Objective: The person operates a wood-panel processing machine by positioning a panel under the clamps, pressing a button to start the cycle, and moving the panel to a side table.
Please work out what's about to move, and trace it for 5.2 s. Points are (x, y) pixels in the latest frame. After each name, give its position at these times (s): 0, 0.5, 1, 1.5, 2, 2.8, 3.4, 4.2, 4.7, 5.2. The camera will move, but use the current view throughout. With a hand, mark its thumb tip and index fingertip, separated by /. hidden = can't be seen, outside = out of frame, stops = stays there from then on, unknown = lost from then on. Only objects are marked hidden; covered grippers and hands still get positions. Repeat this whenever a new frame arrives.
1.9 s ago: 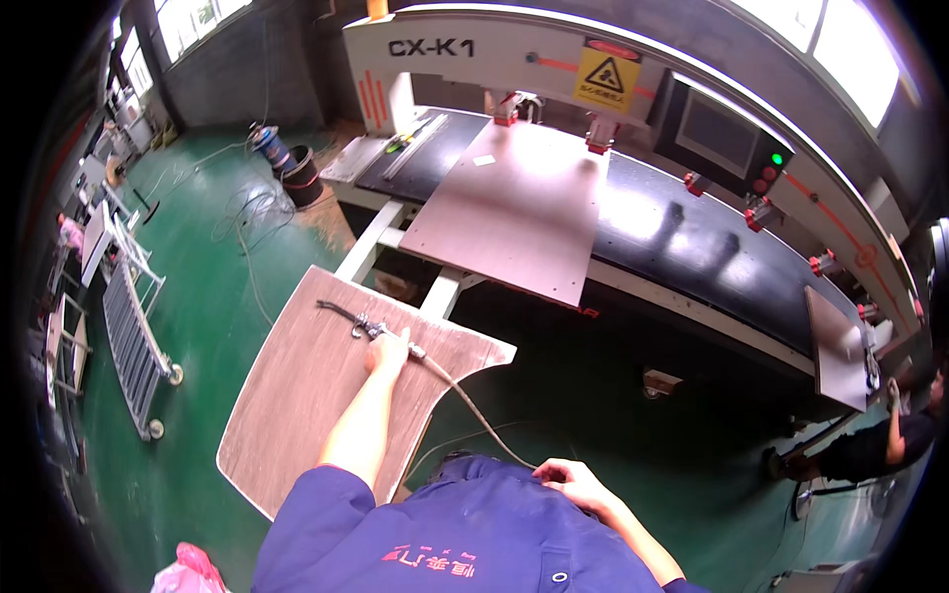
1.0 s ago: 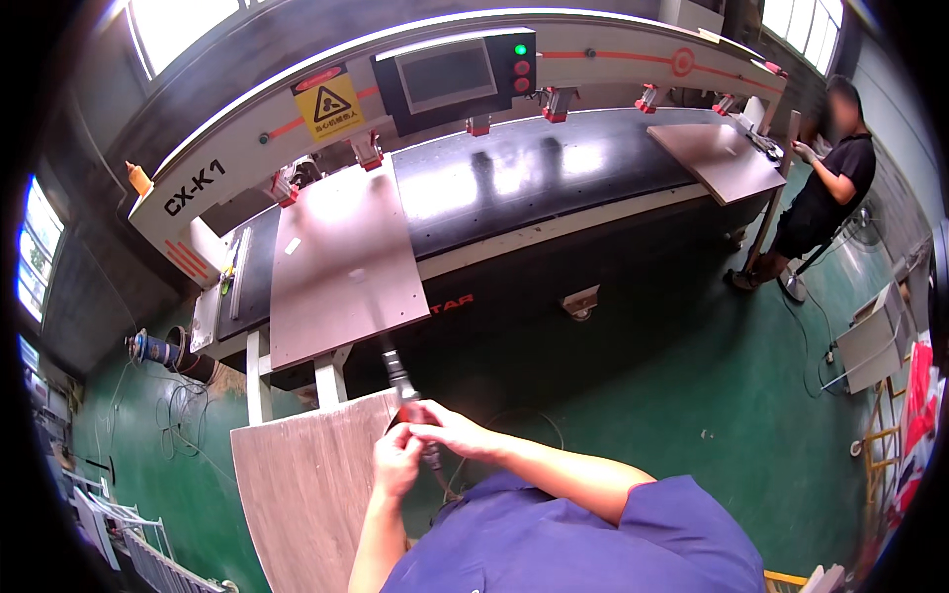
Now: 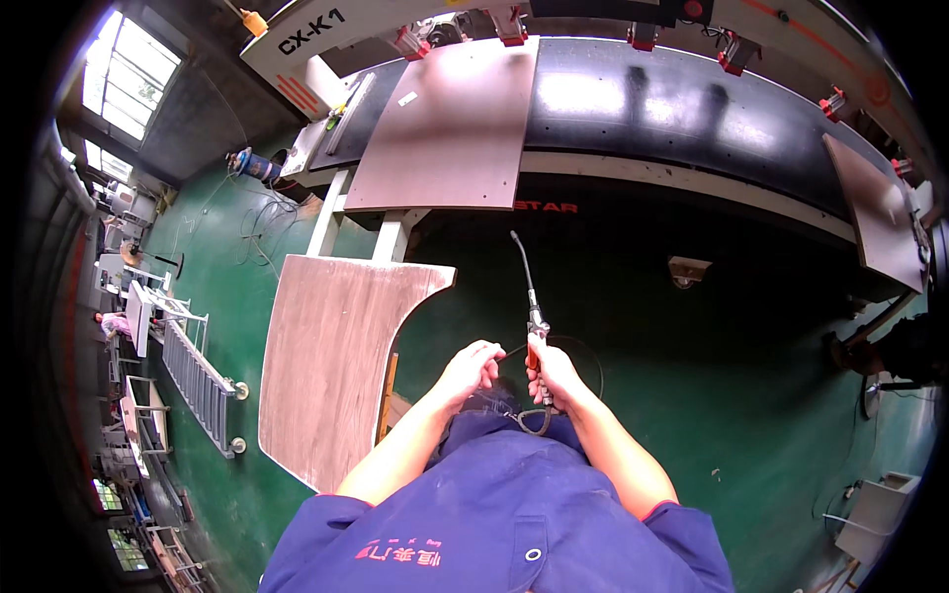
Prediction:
metal air blow gun with hose: (537, 326) (564, 304) (579, 258) (554, 220) (517, 219) (555, 205) (562, 188) (593, 205) (618, 202) (607, 111)
rectangular drilled wood panel with white sticker: (451, 125) (451, 125) (451, 125) (451, 125) (451, 125) (451, 125) (451, 125) (451, 125) (462, 132) (488, 141)
left hand: (494, 347)/(502, 356) (485, 292)/(494, 300) (444, 214)/(453, 228) (465, 215)/(474, 219) (439, 203)/(448, 208) (377, 193)/(360, 196) (431, 188)/(407, 180) (488, 217)/(504, 231) (486, 237)/(497, 239) (509, 260)/(518, 265)
right hand: (533, 336)/(529, 365) (558, 316)/(554, 345) (572, 269)/(569, 296) (551, 232)/(555, 256) (519, 233)/(527, 252) (553, 219)/(552, 240) (557, 198)/(557, 221) (585, 213)/(582, 238) (613, 209)/(605, 234) (603, 110)/(604, 138)

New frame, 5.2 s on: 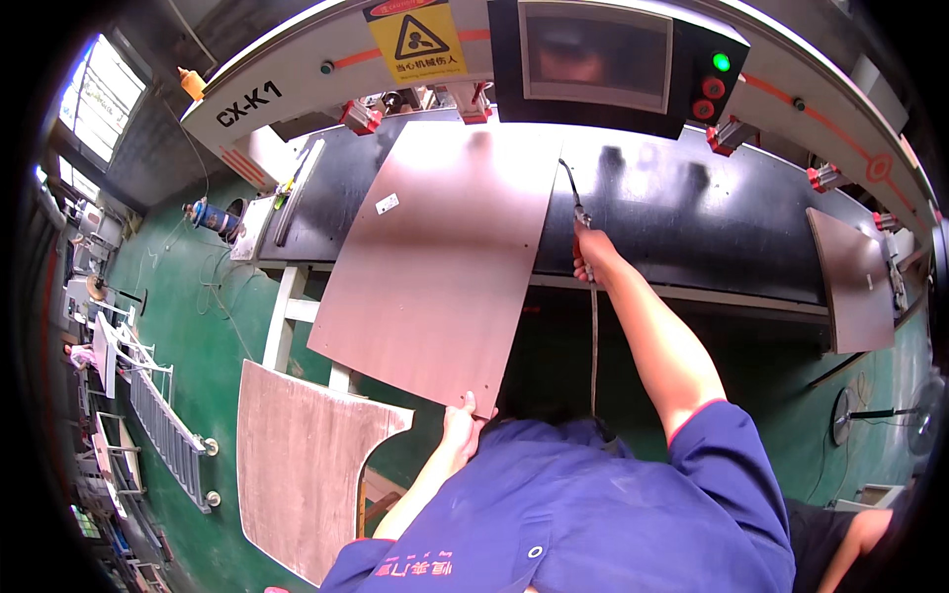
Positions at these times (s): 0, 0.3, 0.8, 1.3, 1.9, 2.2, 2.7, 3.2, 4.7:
metal air blow gun with hose: (581, 221) (575, 191) (580, 189) (578, 222) (592, 279) (581, 289) (593, 294) (604, 351) (653, 343)
rectangular drilled wood panel with white sticker: (445, 258) (444, 257) (446, 253) (445, 254) (442, 253) (439, 251) (482, 266) (525, 267) (512, 241)
left hand: (468, 391)/(478, 390) (475, 399)/(481, 394) (478, 403)/(490, 407) (473, 400)/(486, 399) (451, 382)/(465, 385) (445, 383)/(454, 387) (473, 402)/(460, 407) (452, 388)/(414, 382) (471, 338)/(451, 293)
right hand: (576, 220)/(575, 253) (570, 190)/(568, 218) (573, 189)/(576, 216) (572, 224)/(570, 252) (586, 286)/(579, 311) (557, 306)/(563, 309) (558, 316)/(570, 313) (561, 362)/(574, 362) (634, 346)/(630, 352)

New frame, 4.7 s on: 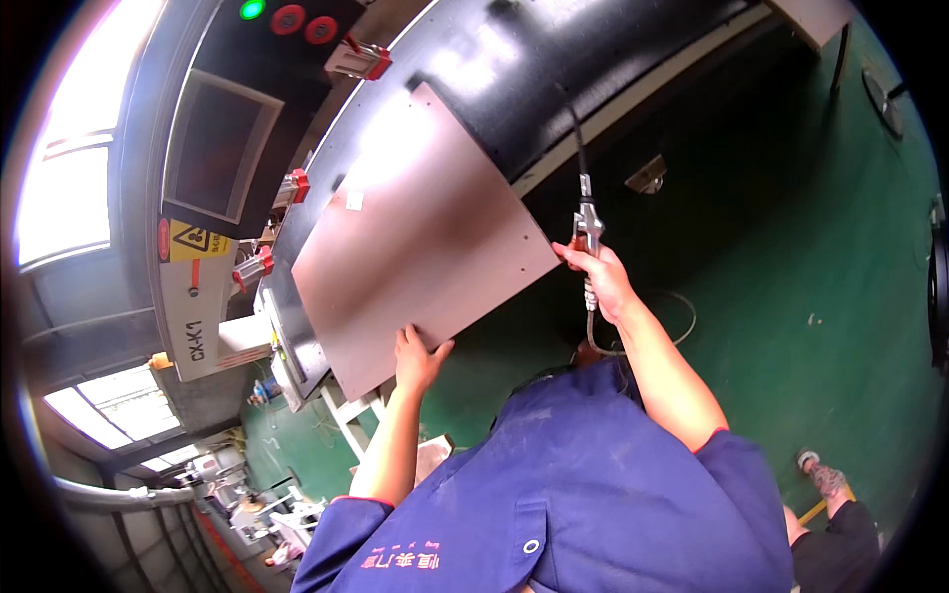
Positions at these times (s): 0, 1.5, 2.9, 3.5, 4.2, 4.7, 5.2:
metal air blow gun with hose: (587, 225) (547, 217) (517, 200) (463, 188) (425, 177) (437, 180) (465, 221)
rectangular drilled wood panel with white sticker: (412, 240) (405, 246) (382, 265) (362, 267) (348, 249) (341, 252) (332, 259)
left hand: (448, 345)/(407, 324) (510, 297)/(461, 275) (447, 332)/(416, 334) (390, 319)/(390, 321) (371, 297)/(368, 297) (367, 303)/(366, 298) (298, 299)/(288, 297)
right hand: (566, 249)/(570, 254) (536, 247)/(529, 240) (517, 236)/(515, 223) (463, 224)/(467, 204) (428, 206)/(430, 196) (435, 206)/(442, 201) (469, 249)/(480, 252)

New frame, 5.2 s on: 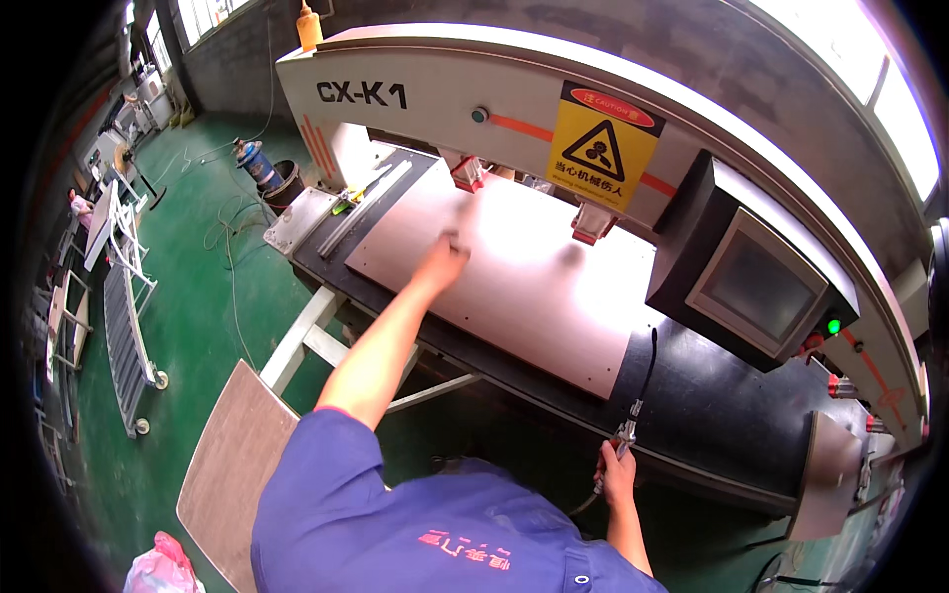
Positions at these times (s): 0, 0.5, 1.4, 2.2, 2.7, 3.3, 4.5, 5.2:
metal air blow gun with hose: (626, 433) (628, 473) (599, 453) (561, 463) (606, 479) (593, 538) (573, 542) (566, 540)
left hand: (464, 254)/(453, 232) (493, 164)/(477, 119) (518, 347)/(505, 299) (518, 348)/(505, 314) (490, 410)/(479, 379) (374, 476)/(354, 453) (391, 488)/(367, 444) (406, 486)/(400, 469)
right hand: (606, 444)/(604, 452) (607, 481)/(605, 487) (582, 467)/(581, 468) (562, 470)/(559, 492) (604, 486)/(585, 506) (595, 544)/(576, 558) (576, 551)/(563, 564) (571, 547)/(556, 558)

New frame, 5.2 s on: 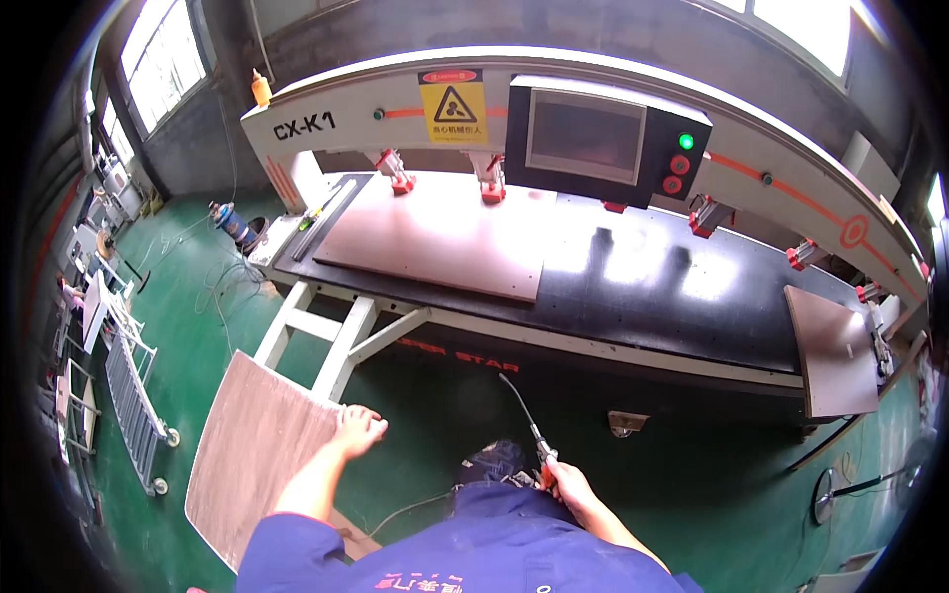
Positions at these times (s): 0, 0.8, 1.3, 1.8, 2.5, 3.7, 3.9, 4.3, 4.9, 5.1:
metal air blow gun with hose: (544, 452) (580, 429) (576, 439) (564, 441) (557, 442) (563, 439) (561, 439) (539, 446) (549, 435) (550, 435)
right hand: (551, 458)/(541, 477) (580, 438)/(569, 456) (576, 447)/(567, 466) (566, 450)/(559, 470) (558, 450)/(553, 472) (563, 448)/(558, 469) (562, 449)/(557, 469) (543, 453)/(541, 473) (551, 444)/(546, 465) (552, 443)/(547, 464)

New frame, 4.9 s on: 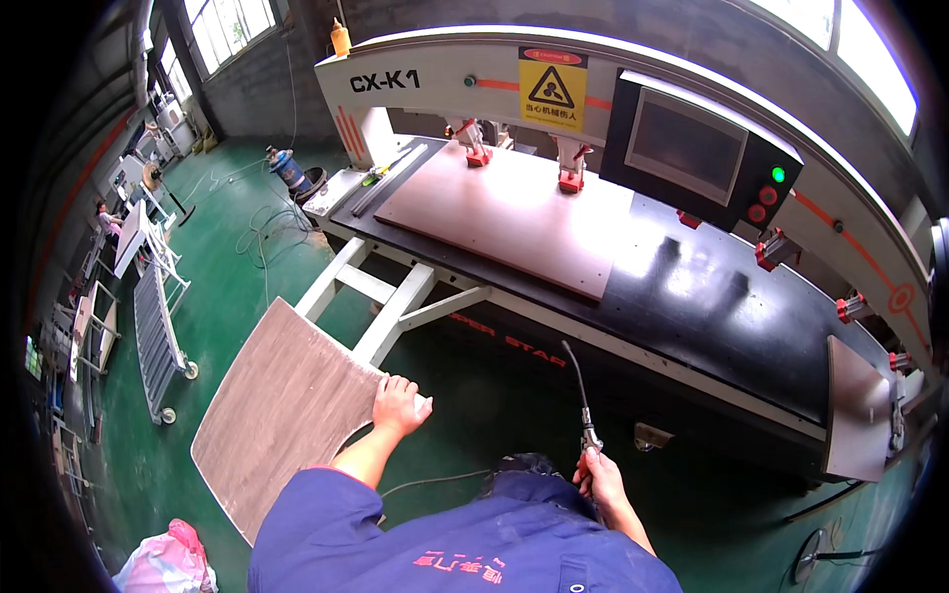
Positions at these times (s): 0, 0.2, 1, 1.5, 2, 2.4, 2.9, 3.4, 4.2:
metal air blow gun with hose: (590, 439) (591, 439) (629, 414) (632, 438) (642, 433) (643, 435) (646, 410) (652, 389) (696, 423)
rectangular drilled wood panel with white sticker: (507, 213) (507, 213) (507, 213) (522, 223) (530, 251) (530, 278) (524, 278) (528, 297) (541, 331)
left hand: (431, 401)/(414, 392) (431, 400)/(414, 391) (584, 299)/(563, 273) (594, 315)/(577, 276) (563, 376)/(557, 329) (531, 411)/(536, 360) (515, 398)/(499, 398) (516, 410)/(525, 408) (474, 456)/(480, 450)
right hand: (591, 448)/(580, 468) (592, 447)/(581, 468) (627, 423)/(611, 441) (629, 444)/(610, 458) (638, 441)/(619, 456) (640, 441)/(622, 455) (634, 418)/(626, 426) (637, 397)/(632, 403) (663, 420)/(673, 421)

